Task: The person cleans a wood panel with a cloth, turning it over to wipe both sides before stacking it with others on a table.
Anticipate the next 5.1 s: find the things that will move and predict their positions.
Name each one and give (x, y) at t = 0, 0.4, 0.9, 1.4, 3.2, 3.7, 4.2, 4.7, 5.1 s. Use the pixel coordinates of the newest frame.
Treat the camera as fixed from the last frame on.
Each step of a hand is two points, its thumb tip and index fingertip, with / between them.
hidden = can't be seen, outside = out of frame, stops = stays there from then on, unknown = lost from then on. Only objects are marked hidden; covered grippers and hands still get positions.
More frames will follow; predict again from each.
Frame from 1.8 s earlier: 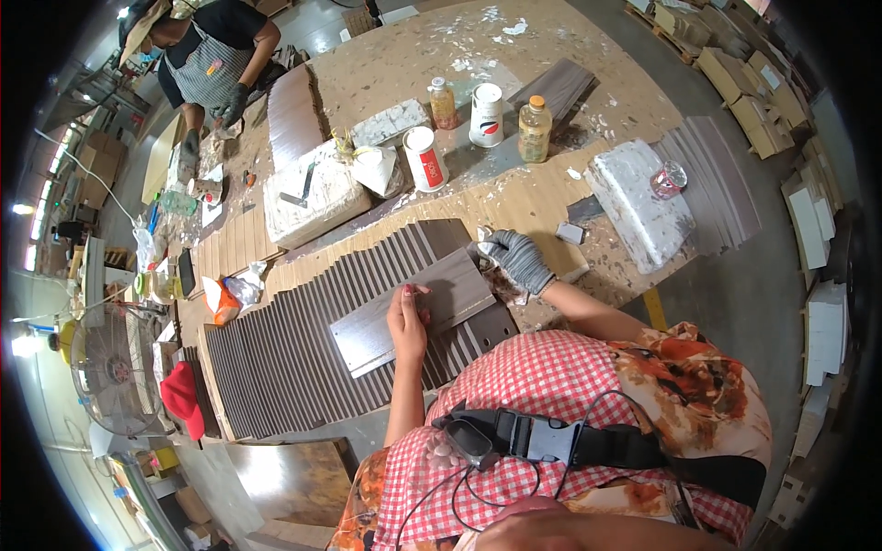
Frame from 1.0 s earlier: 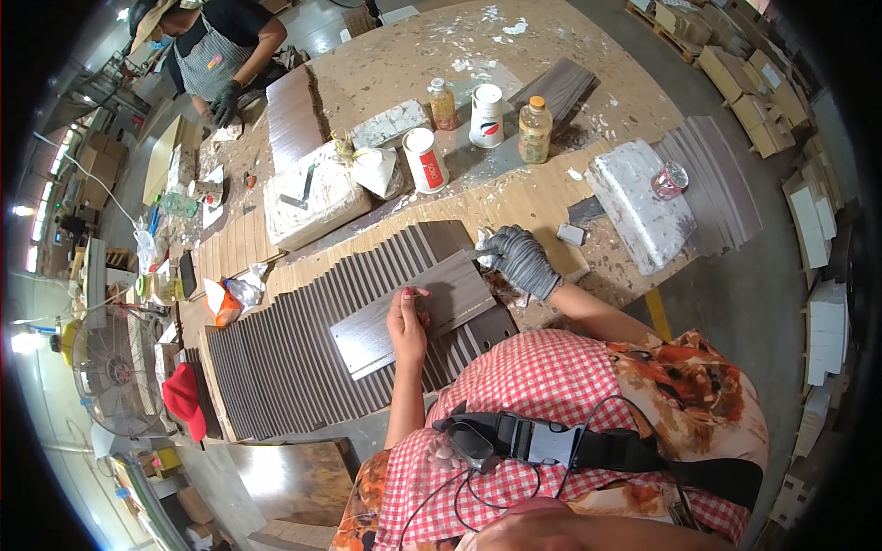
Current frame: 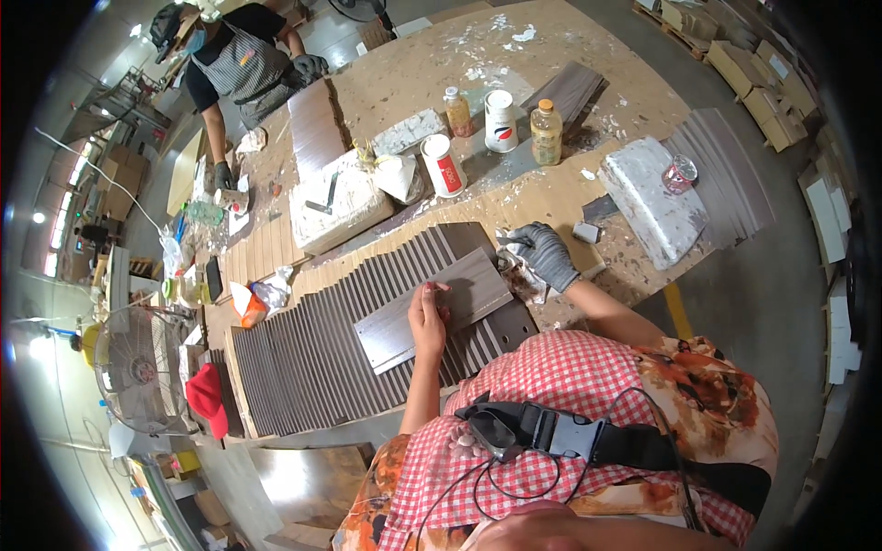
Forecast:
stained white cloth: (524, 280) (524, 280) (524, 280) (524, 280) (524, 280) (520, 248) (495, 254) (499, 250) (549, 255)
thin metal scraper blade: (513, 241) hidden hidden hidden (674, 159) (665, 166) stops
left hand: (424, 288)/(443, 294) (439, 282)/(456, 274) (479, 289)/(492, 273) (438, 281)/(442, 282) (413, 283)/(414, 296) (410, 284)/(413, 300) (418, 280)/(420, 295) (403, 282)/(413, 299) (361, 342)/(341, 317)
right hand: (512, 252)/(512, 239) (496, 295)/(498, 261) (499, 310)/(499, 291) (582, 221)/(586, 211) (637, 171)/(659, 152) (504, 271)/(496, 251) (480, 242)/(480, 244) (495, 224)/(490, 232) (547, 240)/(545, 231)

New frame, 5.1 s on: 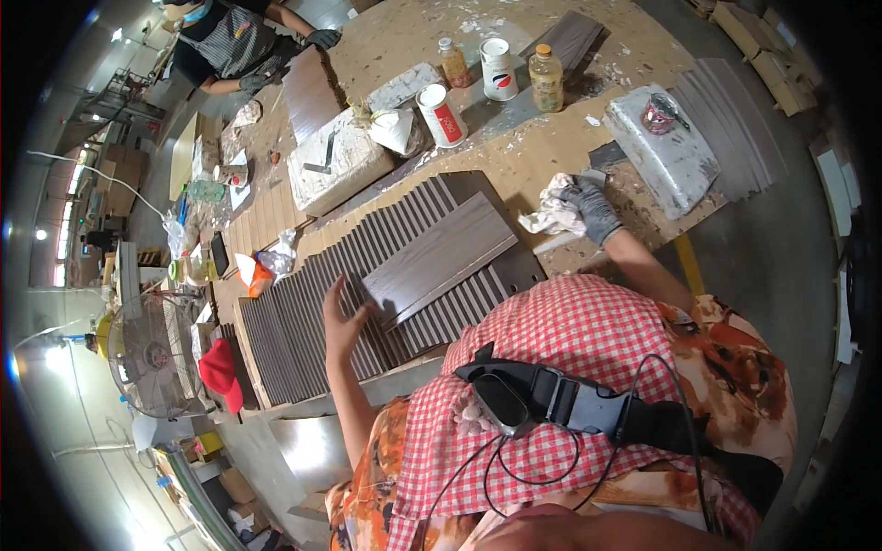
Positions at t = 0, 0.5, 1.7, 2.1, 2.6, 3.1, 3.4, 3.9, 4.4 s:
grey wood-grain panel: (438, 259) (436, 258) (448, 237) (450, 239) (438, 257) (471, 238) (468, 233) (403, 228) (440, 238)
stained white cloth: (554, 207) (512, 237) (527, 170) (564, 183) (557, 217) (602, 216) (596, 202) (522, 241) (498, 267)
left hand: (364, 304)/(343, 280) (409, 332)/(362, 277) (391, 293)/(333, 284) (381, 307)/(332, 291) (375, 313)/(316, 296) (401, 284)/(343, 254) (384, 287)/(345, 255) (340, 291)/(335, 273) (385, 282)/(393, 273)
right hand: (552, 191)/(550, 182) (501, 225)/(494, 217) (552, 228)/(558, 220) (582, 209)/(577, 200) (547, 233)/(554, 209) (570, 241)/(575, 226) (564, 230)/(571, 216) (509, 228)/(518, 206) (520, 231)/(514, 198)

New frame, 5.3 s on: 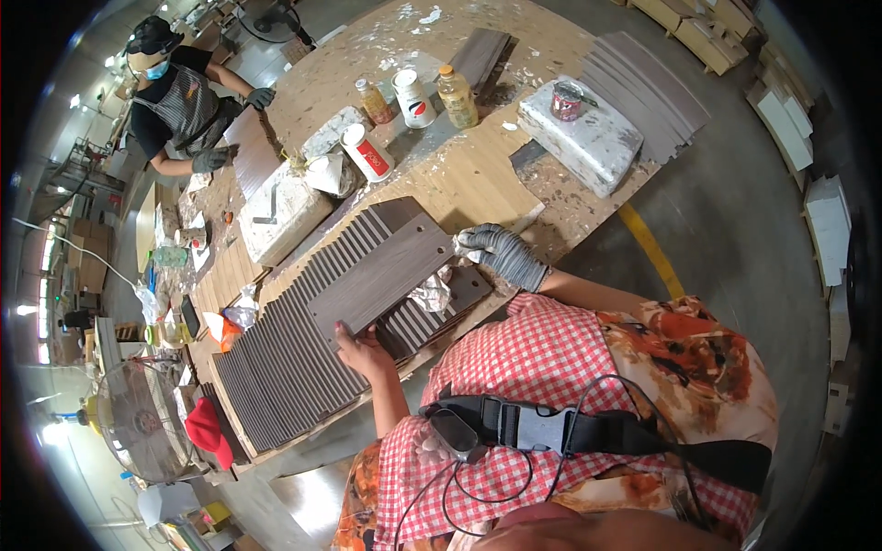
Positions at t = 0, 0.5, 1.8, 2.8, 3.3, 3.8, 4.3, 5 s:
grey wood-grain panel: (383, 278) (383, 273) (380, 269) (554, 103) (741, 118) (680, 97) (653, 70) (646, 83)
small grey sanding block: (462, 245) (458, 239) (420, 221) (475, 208) stops
left hand: (337, 328)/(343, 318) (338, 326)/(346, 318) (338, 328)/(343, 315) (368, 302)/(377, 292) (396, 292)/(371, 287) (409, 304)/(367, 291) (425, 299)/(380, 288) (433, 300)/(391, 285)
right hand: (471, 255)/(462, 244) (466, 250)/(457, 238) (440, 241)/(413, 234) (635, 161)/(621, 153) (774, 171)/(768, 168) (726, 129)/(721, 136) (711, 99)/(706, 100) (634, 92)/(641, 48)

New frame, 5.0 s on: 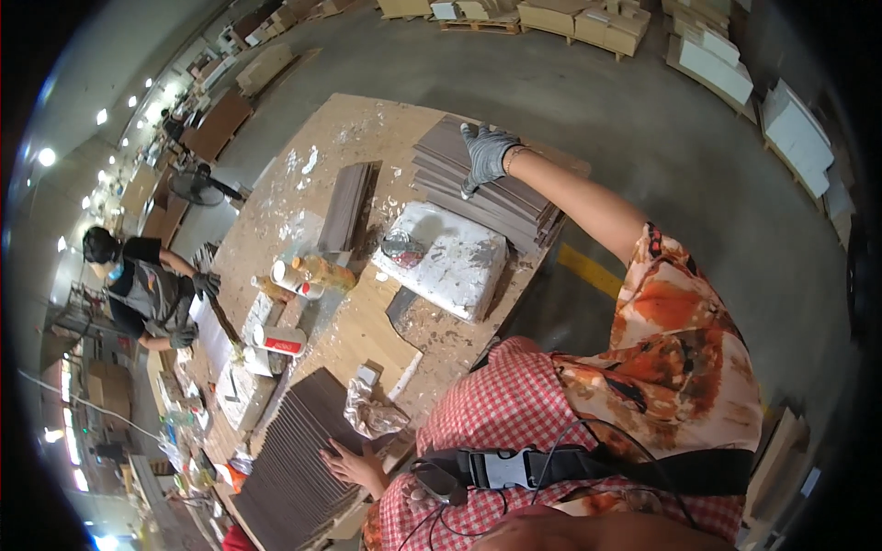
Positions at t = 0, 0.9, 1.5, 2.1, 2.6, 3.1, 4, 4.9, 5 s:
grey wood-grain panel: (338, 413) (338, 413) (338, 413) (338, 413) (336, 403) (325, 377) (305, 441) (308, 435) (310, 431)
stained white cloth: (372, 410) (366, 406) (370, 440) (324, 384) (351, 405) (360, 367) (306, 395) (307, 426) (308, 452)
left hand: (366, 446)/(328, 443) (384, 465)/(338, 448) (373, 466)/(344, 444) (380, 462)/(351, 441) (383, 447)/(355, 424) (349, 448)/(329, 440) (286, 483)/(292, 472) (290, 465)/(303, 459) (290, 467)/(303, 461)
right hand: (469, 196)/(468, 129) (381, 421)/(356, 412) (379, 442)/(369, 431) (320, 385)/(323, 385) (341, 410)/(352, 401) (344, 361)/(351, 362) (297, 379)/(291, 378) (313, 442)/(308, 439) (318, 470)/(313, 459)

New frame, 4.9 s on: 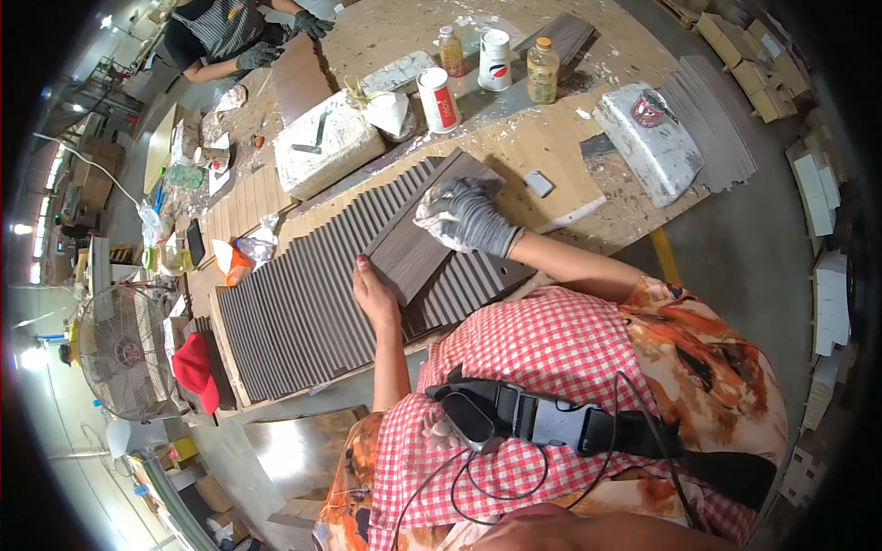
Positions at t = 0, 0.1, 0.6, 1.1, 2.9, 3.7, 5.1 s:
grey wood-grain panel: (429, 227) (432, 224) (424, 228) (424, 232) (424, 217) (434, 204) (746, 113)
stained white cloth: (441, 214) (412, 251) (465, 158) (451, 149) (514, 140) (542, 133) (743, 180)
left hand: (358, 265)/(375, 265) (355, 269)/(372, 268) (362, 271)/(369, 267) (383, 261)/(373, 261) (386, 268)/(371, 266) (388, 269)/(373, 264) (412, 209)/(436, 208)
right hand: (423, 241)/(418, 235) (408, 284)/(399, 267) (460, 149)/(453, 139) (436, 133)/(430, 136) (503, 124)/(500, 115) (544, 125)/(534, 121) (767, 163)/(757, 161)

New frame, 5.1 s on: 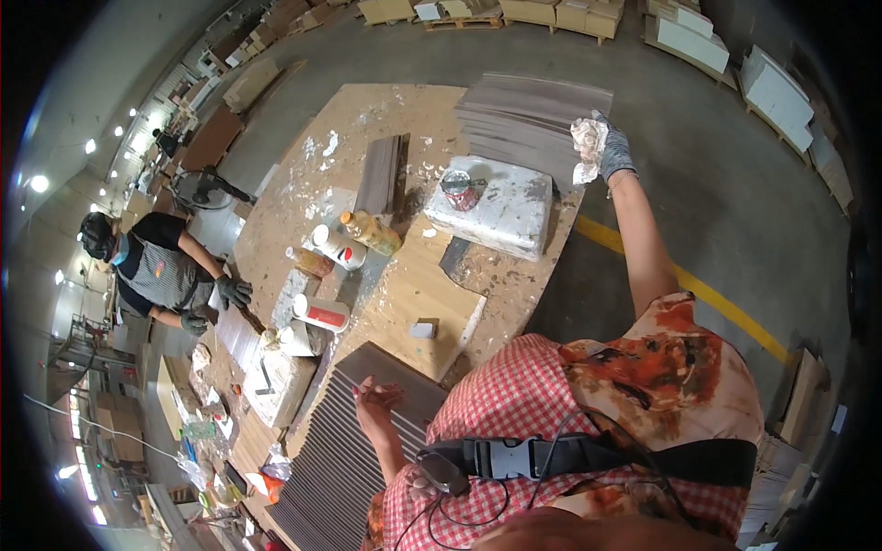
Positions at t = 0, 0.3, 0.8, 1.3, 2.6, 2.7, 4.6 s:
grey wood-grain panel: (400, 386) (400, 386) (400, 386) (400, 386) (384, 374) (358, 375) (341, 440)
stained white cloth: (588, 147) (595, 163) (469, 256) (386, 382) (464, 356) (458, 376) (394, 395)
left hand: (355, 390)/(373, 378) (355, 400)/(345, 391) (372, 424)/(358, 412) (395, 416)/(382, 402) (377, 425)/(369, 414) (390, 432)/(375, 418) (354, 464)/(357, 458)
right hand: (594, 111)/(586, 119) (593, 120)/(599, 144) (471, 237)/(462, 236) (393, 389)/(380, 377) (429, 355)/(425, 336) (414, 354)/(412, 339) (401, 399)/(390, 394)

